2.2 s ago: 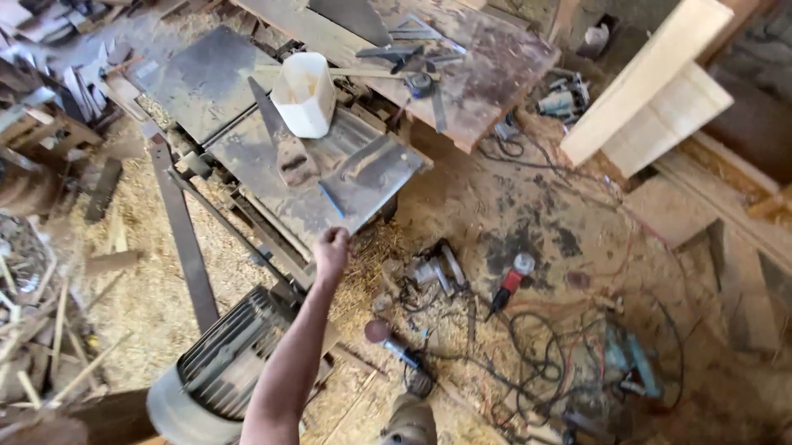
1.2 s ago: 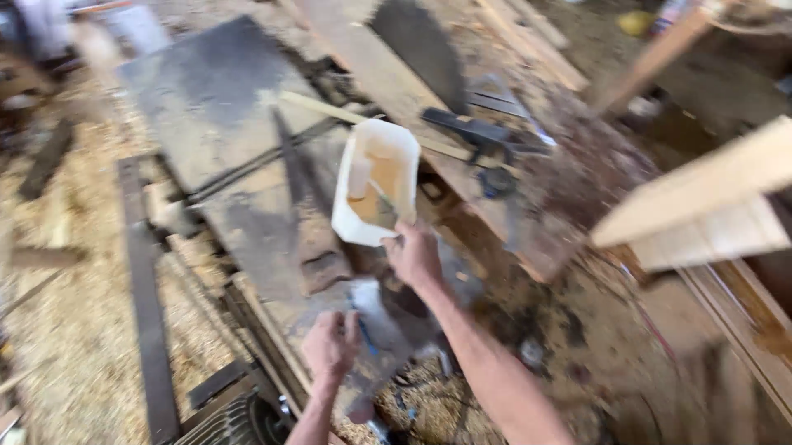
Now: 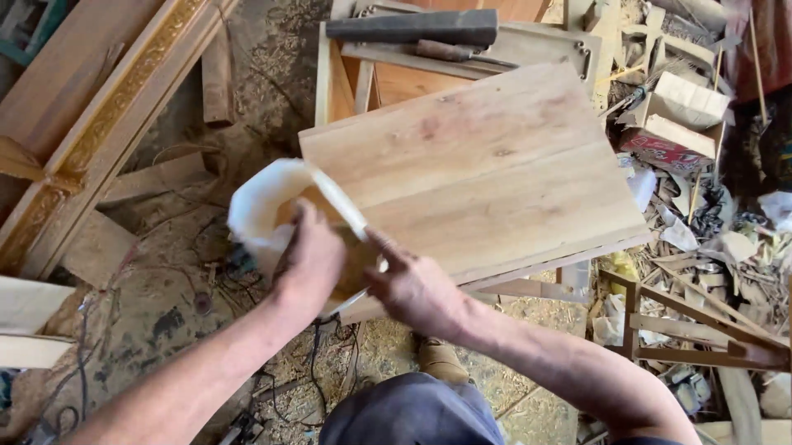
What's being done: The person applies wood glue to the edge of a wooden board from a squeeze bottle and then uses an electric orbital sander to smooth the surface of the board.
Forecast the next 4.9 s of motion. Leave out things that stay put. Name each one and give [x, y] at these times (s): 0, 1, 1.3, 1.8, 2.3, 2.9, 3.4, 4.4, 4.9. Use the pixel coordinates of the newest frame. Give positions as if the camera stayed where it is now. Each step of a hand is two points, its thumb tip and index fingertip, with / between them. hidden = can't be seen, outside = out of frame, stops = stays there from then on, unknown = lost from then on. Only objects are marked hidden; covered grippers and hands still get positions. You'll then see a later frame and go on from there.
white cut-open plastic jug: [301, 235] [496, 145] [504, 151] [480, 150] stops
small white glue squeeze bottle: [170, 369] [367, 200] stops
left hand: [310, 253]/[300, 251] [354, 277]/[352, 262] [336, 249]/[327, 221] [378, 243]/[345, 198] [373, 242]/[343, 201] [371, 245]/[336, 214] [378, 244]/[344, 208] [383, 241]/[337, 194] [386, 241]/[339, 197]
right hand: [377, 284]/[365, 274] [469, 174]/[473, 167] [471, 165]/[480, 158] [572, 244]/[567, 239] [539, 281]/[561, 224] [573, 268]/[615, 214] [504, 303]/[539, 229] [436, 327]/[461, 258] [430, 330]/[444, 269]

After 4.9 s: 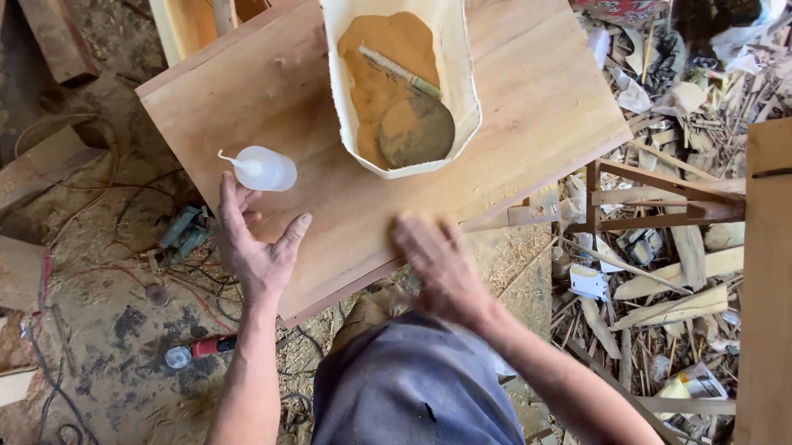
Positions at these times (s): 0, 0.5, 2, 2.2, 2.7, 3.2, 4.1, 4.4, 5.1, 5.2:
left hand: [309, 215]/[224, 175] [301, 207]/[228, 177] [364, 269]/[317, 234] [433, 271]/[398, 238] [432, 294]/[392, 281] [377, 338]/[334, 340] [445, 269]/[393, 237] [467, 270]/[412, 225] [302, 189]/[216, 160] [309, 178]/[242, 152]
right hand: [392, 297]/[392, 228] [368, 96]/[378, 111] [439, 274]/[427, 204] [416, 275]/[391, 222] [403, 292]/[356, 265] [397, 287]/[355, 248] [495, 239]/[486, 174] [526, 223]/[551, 137] [359, 341]/[310, 300] [341, 349]/[298, 321]

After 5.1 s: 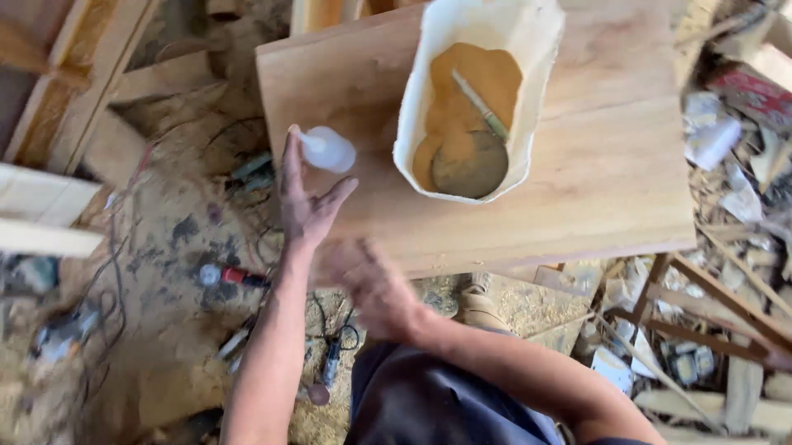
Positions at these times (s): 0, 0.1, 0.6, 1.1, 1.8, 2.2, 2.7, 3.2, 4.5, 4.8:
small white glue squeeze bottle: [327, 150] [320, 151] [331, 281] [605, 304] [653, 299] [625, 309] [590, 319] [547, 335] [452, 364] [446, 368]
left hand: [353, 179]/[292, 132] [363, 172]/[315, 131] [344, 302]/[302, 254] [590, 321]/[576, 275] [622, 312]/[620, 270] [598, 323]/[592, 281] [569, 330]/[557, 291] [531, 345]/[517, 306] [445, 367]/[425, 336] [444, 373]/[420, 339]
right hand: [353, 331]/[324, 277] [335, 331]/[308, 291] [634, 272]/[709, 215] [651, 253]/[637, 229] [649, 253]/[635, 226] [650, 249]/[635, 227] [642, 253]/[632, 238] [647, 252]/[635, 230] [635, 258]/[633, 240] [636, 257]/[632, 239]

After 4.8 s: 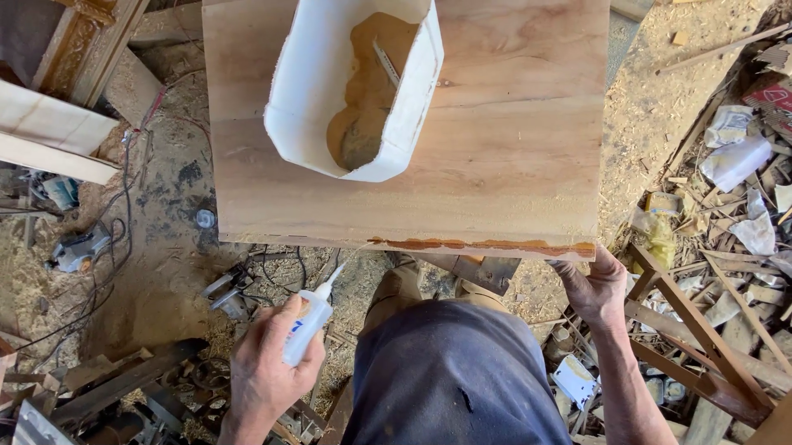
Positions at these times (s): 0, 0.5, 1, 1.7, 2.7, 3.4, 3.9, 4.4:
small white glue squeeze bottle: [306, 326] [304, 324] [278, 327] [265, 328] [257, 327] [128, 248] [115, 239] [169, 263]
left hand: [320, 334]/[296, 297] [318, 329]/[295, 295] [289, 330]/[266, 299] [279, 330]/[253, 300] [265, 336]/[247, 305] [114, 269]/[121, 228] [105, 258]/[107, 232] [160, 278]/[170, 246]
right hand: [556, 263]/[561, 244] [556, 264]/[563, 240] [557, 264]/[564, 240] [557, 264]/[565, 241] [582, 263]/[587, 223] [393, 100]/[388, 98] [471, 59]/[465, 45] [283, 234]/[283, 227]

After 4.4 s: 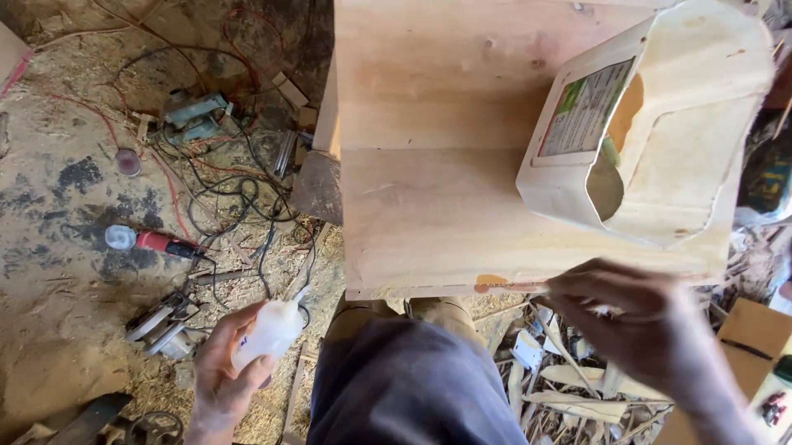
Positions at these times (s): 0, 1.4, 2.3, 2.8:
small white glue squeeze bottle: [269, 335] [264, 321] [244, 325] [290, 283]
left hand: [266, 358]/[260, 310] [263, 343]/[255, 299] [240, 352]/[233, 300] [304, 309]/[270, 244]
right hand: [551, 302]/[547, 293] [407, 321]/[429, 261] [345, 339]/[333, 280] [362, 326]/[365, 263]

